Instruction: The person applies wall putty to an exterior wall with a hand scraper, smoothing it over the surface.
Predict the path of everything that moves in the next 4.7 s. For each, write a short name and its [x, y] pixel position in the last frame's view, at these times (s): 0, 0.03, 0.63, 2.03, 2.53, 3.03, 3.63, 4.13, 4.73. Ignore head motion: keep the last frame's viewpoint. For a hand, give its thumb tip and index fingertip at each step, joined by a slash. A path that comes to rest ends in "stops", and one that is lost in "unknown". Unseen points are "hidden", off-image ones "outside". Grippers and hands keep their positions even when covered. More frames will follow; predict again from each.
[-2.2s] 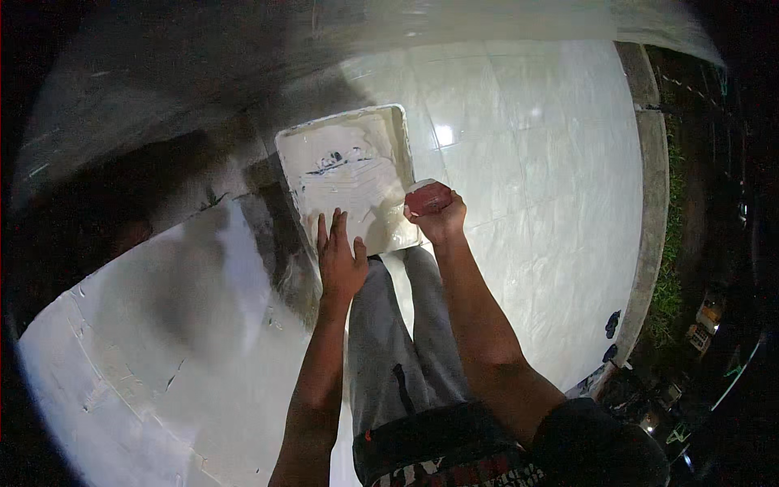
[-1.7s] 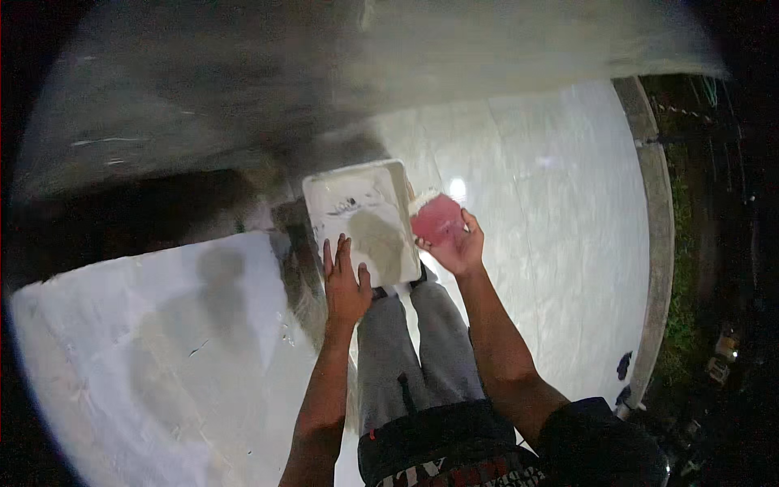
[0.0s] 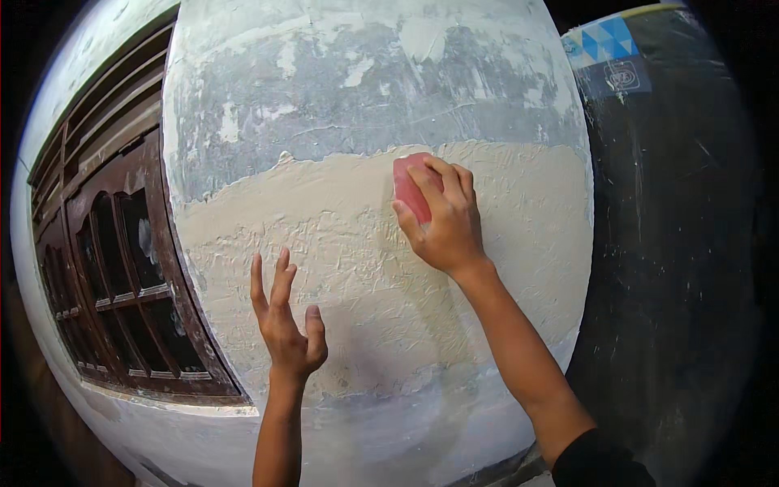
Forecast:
red plastic hand scraper: [415, 186] [416, 184] [416, 180] [424, 213] [417, 208] [415, 197] [421, 235] [419, 211] [425, 221]
left hand: [309, 308]/[291, 266] [306, 306]/[289, 263] [304, 301]/[289, 260] [326, 324]/[307, 285] unknown
right hand: [398, 212]/[411, 174] [398, 207]/[411, 171] [397, 203]/[411, 170] [409, 229]/[420, 192] [398, 230]/[413, 190] [395, 227]/[411, 183] [404, 256]/[416, 213] [409, 247]/[412, 202] [406, 246]/[421, 203]

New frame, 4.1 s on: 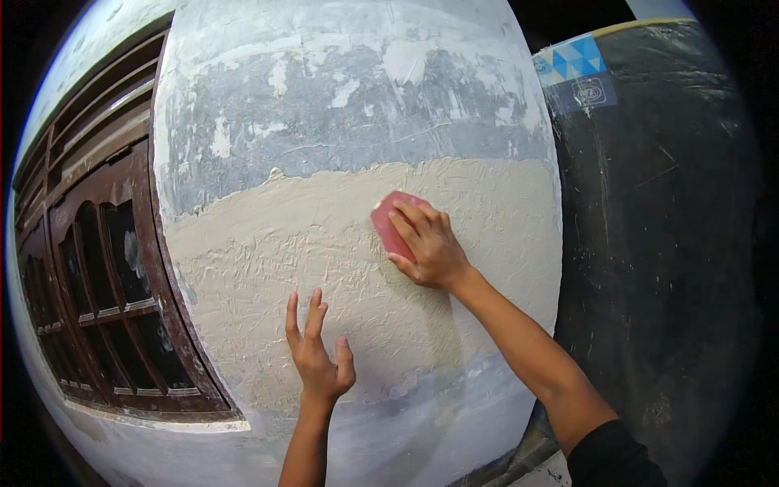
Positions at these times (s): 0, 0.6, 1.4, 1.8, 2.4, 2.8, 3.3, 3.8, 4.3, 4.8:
red plastic hand scraper: [399, 224] [405, 233] [405, 216] [408, 208] [416, 222] [420, 232] [412, 223] [411, 205] [414, 194] [409, 198]
left hand: [338, 339]/[322, 303] [334, 326]/[321, 287] [336, 317]/[321, 277] [339, 329]/[326, 290] [338, 333]/[323, 295] [342, 331]/[326, 293] [349, 339]/[336, 302] [356, 347]/[344, 312] [365, 348]/[352, 312] [365, 349]/[352, 314]
right hand: [390, 258]/[393, 215] [388, 257]/[402, 217] [388, 238]/[408, 204] [386, 233]/[409, 198] [400, 247]/[414, 208] [403, 259]/[420, 216] [394, 250]/[409, 209] [396, 234]/[412, 193] [396, 220]/[416, 184] [394, 225]/[414, 187]

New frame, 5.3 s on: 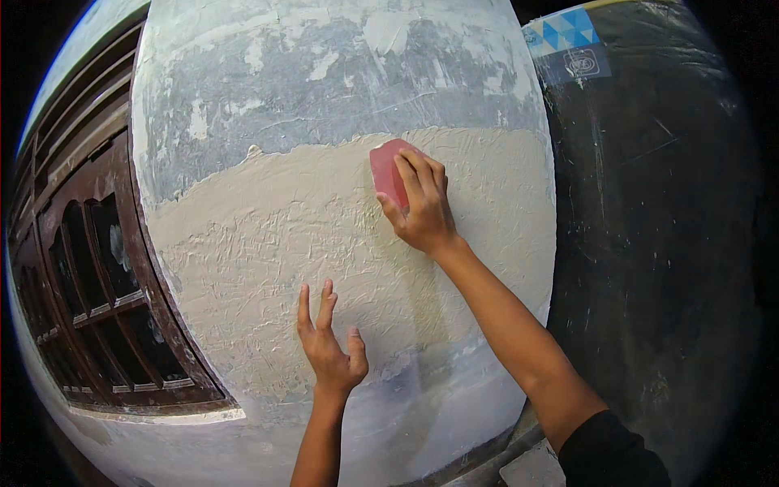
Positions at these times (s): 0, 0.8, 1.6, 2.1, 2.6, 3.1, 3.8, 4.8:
red plastic hand scraper: [394, 174] [406, 236] [539, 299] [590, 415] outside outside [517, 486] outside
left hand: [347, 330]/[332, 292] [355, 340]/[339, 305] [517, 311]/[515, 303] [560, 415]/[561, 404] [499, 484]/[510, 470] [493, 482]/[504, 471] [495, 476]/[506, 463] [491, 472]/[503, 460]
right hand: [382, 206]/[400, 163] [389, 263]/[406, 224] [520, 322]/[540, 289] [574, 425]/[594, 406] outside outside [508, 481]/[516, 486] [523, 481]/outside

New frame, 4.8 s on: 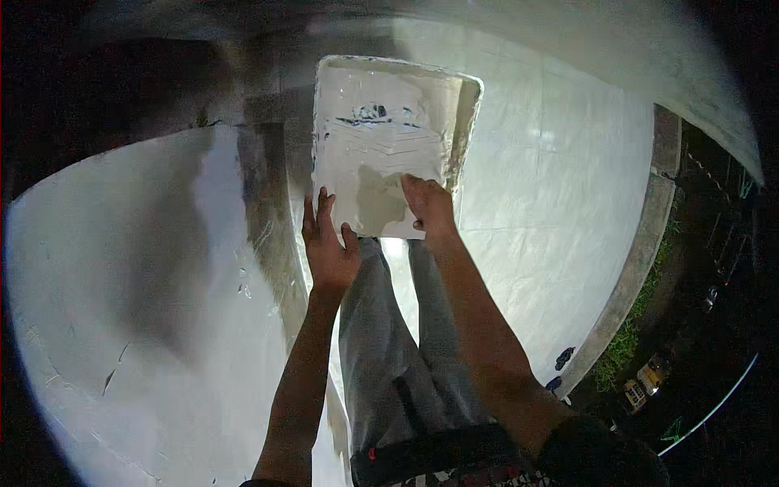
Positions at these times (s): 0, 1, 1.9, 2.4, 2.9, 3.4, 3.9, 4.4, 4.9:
red plastic hand scraper: [410, 190] [499, 185] [169, 446] hidden hidden hidden hidden hidden hidden
left hand: [341, 229]/[327, 195] [349, 232]/[334, 199] outside outside outside outside unknown
right hand: [399, 179]/[405, 194] [525, 168]/[498, 163] [120, 444]/[123, 437] unknown

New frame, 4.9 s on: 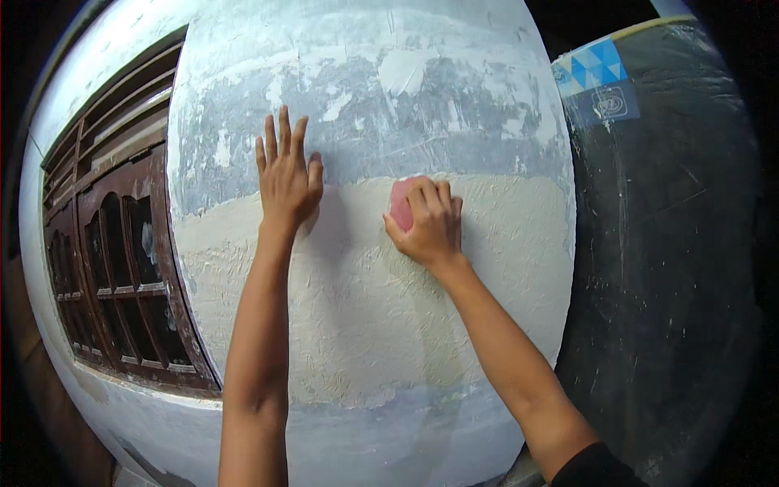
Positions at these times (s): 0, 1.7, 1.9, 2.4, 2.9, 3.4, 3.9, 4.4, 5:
red plastic hand scraper: [408, 203] [413, 223] [415, 234] [422, 229] [413, 203] [412, 227] [420, 246] [413, 229] [428, 243]
left hand: [310, 157]/[302, 116] [315, 197]/[307, 148] [316, 202]/[307, 155] [322, 221]/[315, 173] [334, 230]/[334, 184] [339, 241]/[338, 198] [326, 251]/[320, 211] [325, 253]/[315, 213] [342, 245]/[333, 206]
right hand: [389, 220]/[405, 193] [393, 239]/[409, 216] [396, 247]/[410, 222] [400, 241]/[416, 220] [389, 225]/[406, 201] [392, 244]/[407, 220] [398, 264]/[412, 236] [398, 263]/[405, 234] [413, 275]/[416, 245]

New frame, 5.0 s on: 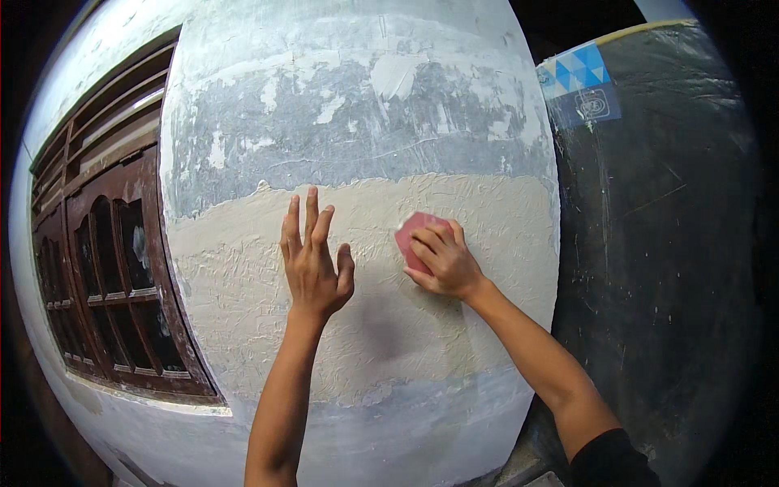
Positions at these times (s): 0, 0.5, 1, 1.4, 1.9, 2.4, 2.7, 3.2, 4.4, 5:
red plastic hand scraper: [421, 241] [423, 229] [423, 233] [414, 226] [430, 235] [422, 224] [428, 229] [413, 231] [413, 256] [414, 200]
left hand: [340, 244]/[332, 205] [343, 260]/[337, 220] [333, 267]/[326, 229] [334, 270]/[325, 232] [333, 275]/[325, 239] [333, 270]/[321, 233] [340, 272]/[329, 236] [347, 274]/[332, 237] [337, 287]/[324, 251] [338, 295]/[322, 258]
right hand: [407, 272]/[409, 244] [410, 260]/[414, 233] [408, 266]/[411, 238] [406, 261]/[408, 235] [418, 268]/[414, 244] [412, 259]/[411, 233] [412, 259]/[417, 233] [391, 259]/[402, 234] [393, 269]/[405, 246] [393, 226]/[407, 199]

